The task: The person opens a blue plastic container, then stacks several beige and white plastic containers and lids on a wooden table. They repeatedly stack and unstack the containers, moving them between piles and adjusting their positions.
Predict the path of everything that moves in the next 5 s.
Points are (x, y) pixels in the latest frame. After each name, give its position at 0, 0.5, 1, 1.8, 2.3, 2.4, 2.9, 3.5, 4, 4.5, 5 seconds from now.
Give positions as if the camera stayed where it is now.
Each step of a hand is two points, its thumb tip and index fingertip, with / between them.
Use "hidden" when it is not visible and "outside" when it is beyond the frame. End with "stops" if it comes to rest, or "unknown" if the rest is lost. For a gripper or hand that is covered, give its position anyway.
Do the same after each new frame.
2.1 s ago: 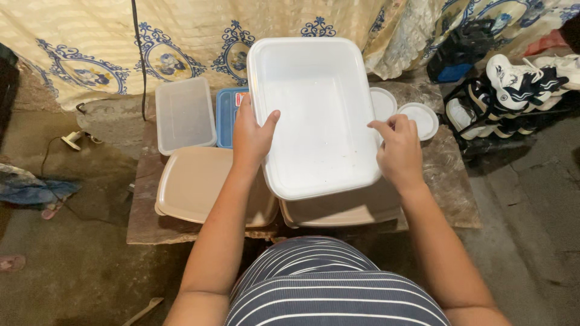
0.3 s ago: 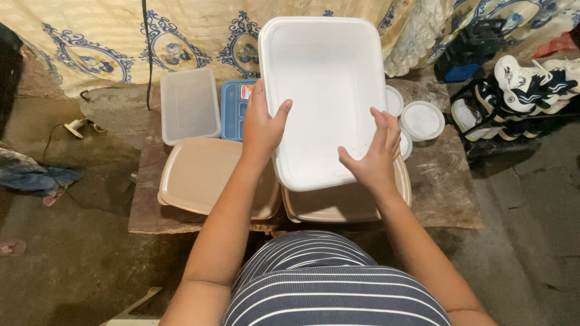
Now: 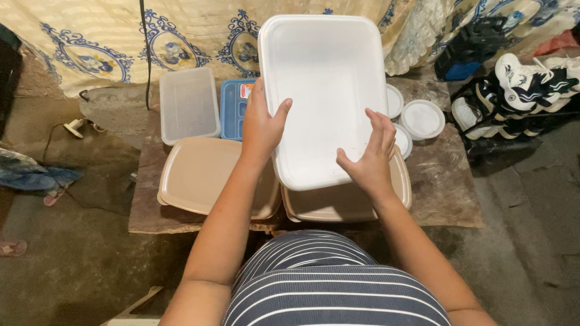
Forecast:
white rectangular container with beige outside: (324, 101) (326, 100) (324, 100) (326, 106) (331, 103) (328, 102) (363, 102) (360, 107) (355, 112) stops
large clear plastic lid: (324, 102) (326, 101) (324, 101) (326, 107) (331, 105) (328, 104) (363, 102) (362, 107) (355, 114) (355, 115) (358, 118)
left hand: (289, 102)/(263, 77) (291, 102)/(269, 76) (290, 102)/(267, 77) (290, 100)/(273, 79) (283, 97)/(270, 81) (281, 96)/(267, 78) (301, 98)/(292, 79) (299, 109)/(285, 87) (269, 63)/(280, 39) (269, 48)/(294, 38) (275, 45)/(299, 38)
right hand: (336, 154)/(368, 112) (328, 156)/(364, 112) (332, 153)/(366, 109) (369, 145)/(387, 114) (316, 131)/(322, 96) (344, 99)/(359, 65) (310, 65)/(320, 18) (361, 7)/(370, 1) (284, 42)/(305, 21) (273, 49)/(296, 31) (279, 49)/(293, 35)

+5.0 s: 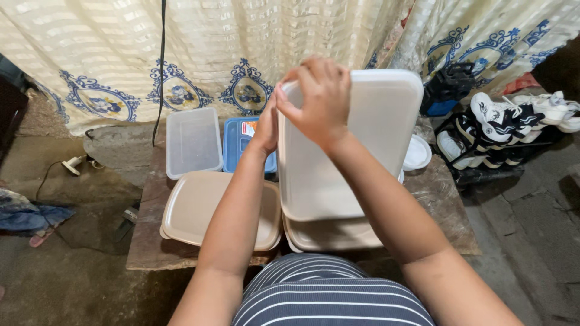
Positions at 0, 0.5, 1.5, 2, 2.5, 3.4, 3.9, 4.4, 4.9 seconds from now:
left hand: (273, 88)/(293, 82) (276, 95)/(290, 88) (275, 97)/(286, 80) (282, 95)/(298, 78) (280, 98)/(299, 76) (295, 112)/(300, 87) (292, 109)/(296, 85) (294, 111)/(298, 85) (288, 112)/(294, 86)
right hand: (277, 91)/(289, 80) (279, 95)/(285, 89) (275, 104)/(291, 82) (285, 101)/(301, 86) (290, 101)/(305, 88) (326, 78)/(335, 75) (357, 62)/(364, 60) (380, 60)/(388, 60) (413, 49)/(418, 56)

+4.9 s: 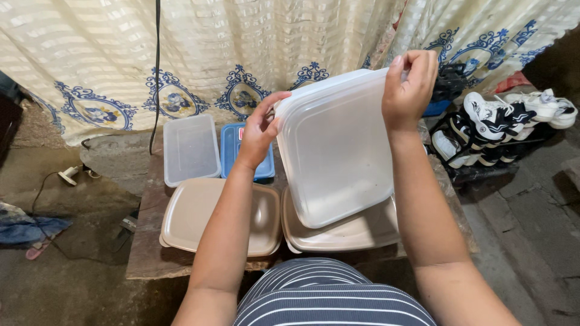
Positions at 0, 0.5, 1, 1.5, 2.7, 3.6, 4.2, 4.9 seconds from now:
white rectangular container with beige outside: (339, 148) (362, 140) (368, 147) (362, 145) (354, 153) (350, 152) (316, 116) (301, 124)
large clear plastic lid: (343, 149) (372, 146) (375, 152) (369, 150) (360, 156) (364, 155) (427, 139) (465, 160)
left hand: (281, 121)/(286, 96) (296, 174)/(310, 113) (293, 180)/(309, 116) (312, 152)/(317, 131) (305, 110)/(313, 122) (283, 112)/(294, 127) (261, 120)/(264, 134) (287, 138)/(293, 145)
right hand: (398, 58)/(404, 64) (395, 63)/(406, 62) (372, 76)/(382, 72) (360, 84)/(370, 79) (319, 102)/(325, 92) (337, 89)/(344, 92) (514, 87)/(499, 109) (579, 148)/(547, 159)

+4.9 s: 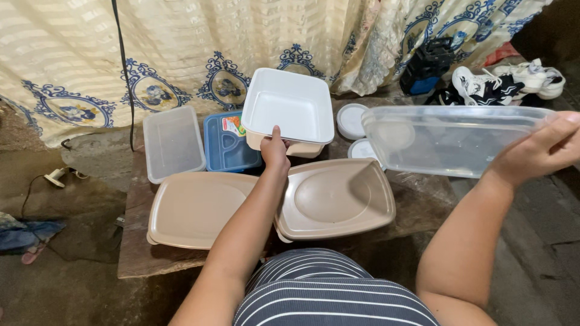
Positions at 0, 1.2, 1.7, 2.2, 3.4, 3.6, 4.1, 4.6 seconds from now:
white rectangular container with beige outside: (288, 110) (296, 120) stops
large clear plastic lid: (458, 140) (422, 121) (323, 87) (332, 101) (292, 70) (295, 67) (283, 64) (271, 73)
left hand: (275, 126)/(282, 132) (286, 149)/(272, 157) (253, 132)/(262, 101) (257, 152)/(267, 113) (226, 132)/(212, 92) (225, 127)/(212, 87) (227, 122)/(204, 96) (225, 129)/(202, 109)
right hand: (575, 122)/(541, 135) (520, 106)/(499, 125) (321, 170)/(320, 158) (310, 109)/(310, 77) (340, 119)/(338, 100) (322, 131)/(322, 124) (286, 153)/(291, 135) (400, 113)/(398, 114)

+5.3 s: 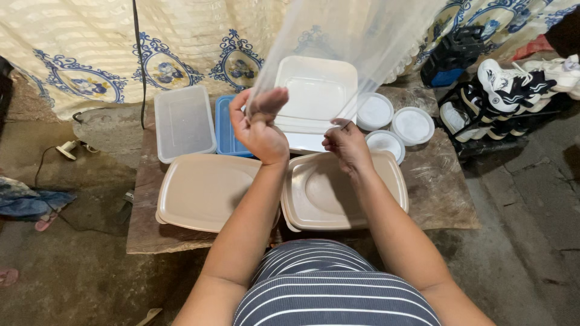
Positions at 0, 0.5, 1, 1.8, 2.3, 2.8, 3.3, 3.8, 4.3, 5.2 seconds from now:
large clear plastic lid: (340, 53) (351, 55) (356, 75) (347, 108) (333, 126) (357, 74) (302, 118) (334, 129) (344, 143) (294, 98)
left hand: (263, 110)/(250, 92) (278, 112)/(268, 97) (285, 112)/(273, 91) (272, 133)/(282, 102) (262, 127)/(273, 105) (225, 98)/(254, 99) (227, 93)/(238, 80) (272, 99)/(286, 82) (277, 105)/(291, 90) (226, 92)/(240, 71)
right hand: (330, 130)/(333, 122) (347, 124)/(338, 131) (300, 130)/(300, 94) (314, 107)/(325, 70) (365, 71)/(378, 45) (452, 67)/(443, 69) (370, 159)/(353, 123) (296, 126)/(294, 89) (272, 118)/(273, 81) (309, 141)/(316, 106)

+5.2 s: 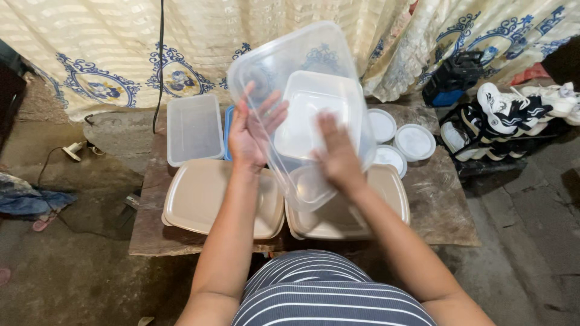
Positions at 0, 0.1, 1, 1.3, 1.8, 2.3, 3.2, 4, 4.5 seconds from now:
large clear plastic lid: (302, 110) (293, 109) (299, 97) (322, 46) (283, 54) (291, 54) (285, 55) stops
left hand: (238, 102)/(252, 83) (230, 102)/(242, 83) (222, 99)/(231, 77) (270, 104)/(257, 93) (312, 127)/(303, 84) (315, 137)/(310, 84) (309, 137)/(304, 83) (308, 141)/(305, 84) (307, 142)/(305, 86)
right hand: (314, 152)/(323, 119) (349, 133)/(356, 105) (368, 119)/(382, 105) (376, 111)/(388, 107) (331, 143)/(329, 128) (349, 133)/(336, 110) (347, 133)/(333, 109) (353, 118)/(341, 98) (353, 118)/(341, 96)

